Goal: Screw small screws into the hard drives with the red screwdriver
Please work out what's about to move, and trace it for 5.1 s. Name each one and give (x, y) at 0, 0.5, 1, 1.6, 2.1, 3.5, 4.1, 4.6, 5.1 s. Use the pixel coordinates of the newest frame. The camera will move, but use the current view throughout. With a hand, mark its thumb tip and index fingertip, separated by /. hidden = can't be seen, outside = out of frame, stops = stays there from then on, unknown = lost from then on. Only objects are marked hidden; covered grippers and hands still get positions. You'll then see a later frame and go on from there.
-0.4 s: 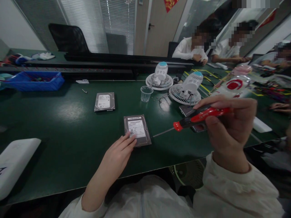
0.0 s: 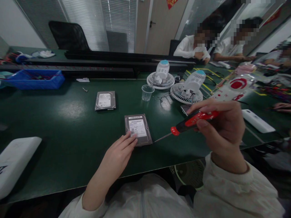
red and black screwdriver: (183, 127) (180, 127) (178, 126) (172, 129) (168, 127) (168, 127) (165, 126) (161, 131) (199, 124)
small screw: (154, 142) (154, 142) (154, 142) (153, 143) (153, 142) (152, 142) (152, 142) (163, 138) (163, 138)
right hand: (194, 121)/(201, 112) (191, 120)/(196, 113) (188, 122)/(194, 113) (170, 127)/(174, 114) (165, 120)/(170, 115) (166, 118)/(169, 116) (163, 120)/(165, 112) (164, 128)/(161, 120) (216, 103)/(211, 100)

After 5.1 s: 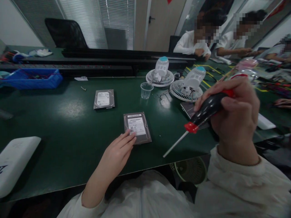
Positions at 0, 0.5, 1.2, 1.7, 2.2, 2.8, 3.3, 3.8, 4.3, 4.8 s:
red and black screwdriver: (198, 121) (183, 123) (169, 133) (166, 139) (162, 140) (162, 140) (160, 144) (160, 143) (170, 156) (170, 157)
small screw: (160, 136) (160, 136) (159, 135) (155, 138) (150, 141) stops
right hand: (215, 99)/(210, 96) (172, 126)/(169, 127) (161, 135)/(159, 136) (160, 139)/(160, 140) (150, 141)/(150, 143) (150, 140)/(151, 143) (151, 141)/(147, 143) (149, 141)/(147, 143) stops

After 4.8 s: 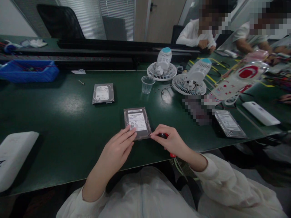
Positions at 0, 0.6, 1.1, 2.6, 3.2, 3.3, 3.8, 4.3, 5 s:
red and black screwdriver: (172, 153) (172, 154) (164, 137) (163, 139) (164, 138) (164, 138) (174, 155) (173, 155) (171, 155)

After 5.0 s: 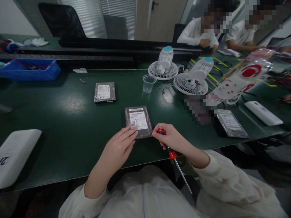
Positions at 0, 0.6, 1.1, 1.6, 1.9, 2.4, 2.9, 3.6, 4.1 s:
red and black screwdriver: (172, 154) (173, 154) (178, 139) (206, 126) (207, 122) (188, 118) (182, 117) (176, 118) (174, 120)
left hand: (133, 140)/(140, 133) (133, 141)/(141, 133) (134, 141)/(139, 134) (150, 138)/(152, 138) (151, 135)/(152, 136) stops
right hand: (151, 133)/(153, 135) (151, 133)/(154, 135) (174, 122)/(174, 115) (204, 114)/(211, 101) (212, 111)/(231, 86) (189, 114)/(205, 90) (180, 115)/(195, 88) (180, 110)/(175, 98) (174, 116)/(181, 105)

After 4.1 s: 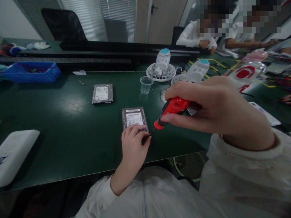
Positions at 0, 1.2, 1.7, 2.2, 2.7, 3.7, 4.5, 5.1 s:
red and black screwdriver: (163, 120) (162, 121) (160, 118) (160, 118) (155, 120) (161, 118) (173, 116) (176, 115)
right hand: (162, 116)/(170, 106) (161, 112)/(166, 117) (165, 109)/(155, 101) (163, 111)/(167, 107) (157, 114)/(151, 104) (166, 115)/(158, 109) (181, 112)/(178, 102) (184, 111)/(184, 99)

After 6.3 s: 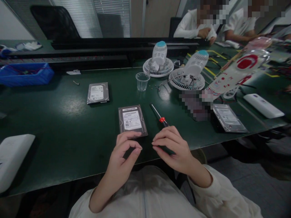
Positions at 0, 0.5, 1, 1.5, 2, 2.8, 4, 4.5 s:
small screw: (141, 148) (143, 152) (147, 136) stops
left hand: (136, 146)/(141, 151) (140, 147)/(144, 153) (133, 141)/(137, 142) (127, 138)/(131, 139) (127, 137)/(131, 138) (127, 137)/(131, 138) (132, 139)/(133, 137) (132, 139)/(133, 137)
right hand: (155, 145)/(154, 146) (144, 153)/(145, 155) (147, 136)/(147, 138) (146, 134)/(146, 136) stops

